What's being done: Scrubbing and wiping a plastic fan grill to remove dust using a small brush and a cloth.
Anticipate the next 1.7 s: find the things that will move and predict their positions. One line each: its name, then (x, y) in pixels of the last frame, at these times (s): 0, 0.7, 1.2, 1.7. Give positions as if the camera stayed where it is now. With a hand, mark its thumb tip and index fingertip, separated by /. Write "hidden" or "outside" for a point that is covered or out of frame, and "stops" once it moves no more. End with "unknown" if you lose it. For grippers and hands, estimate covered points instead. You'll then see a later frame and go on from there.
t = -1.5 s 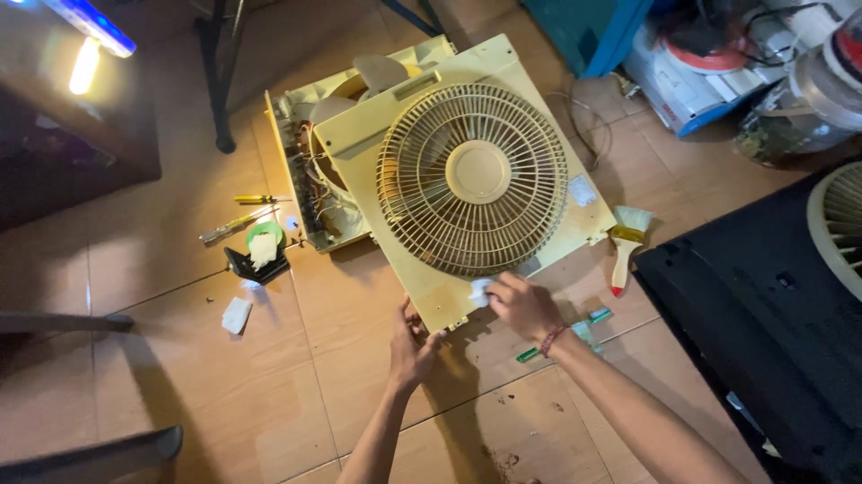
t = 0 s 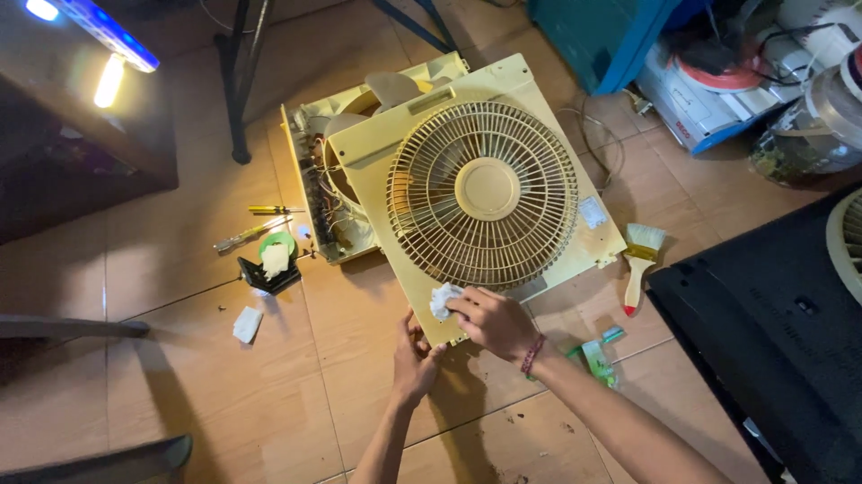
small crumpled white cloth: (444, 300) (503, 302) (418, 313) (525, 298)
right hand: (463, 313)/(449, 303) (521, 305)/(518, 300) (443, 323)/(427, 313) (544, 300)/(546, 297)

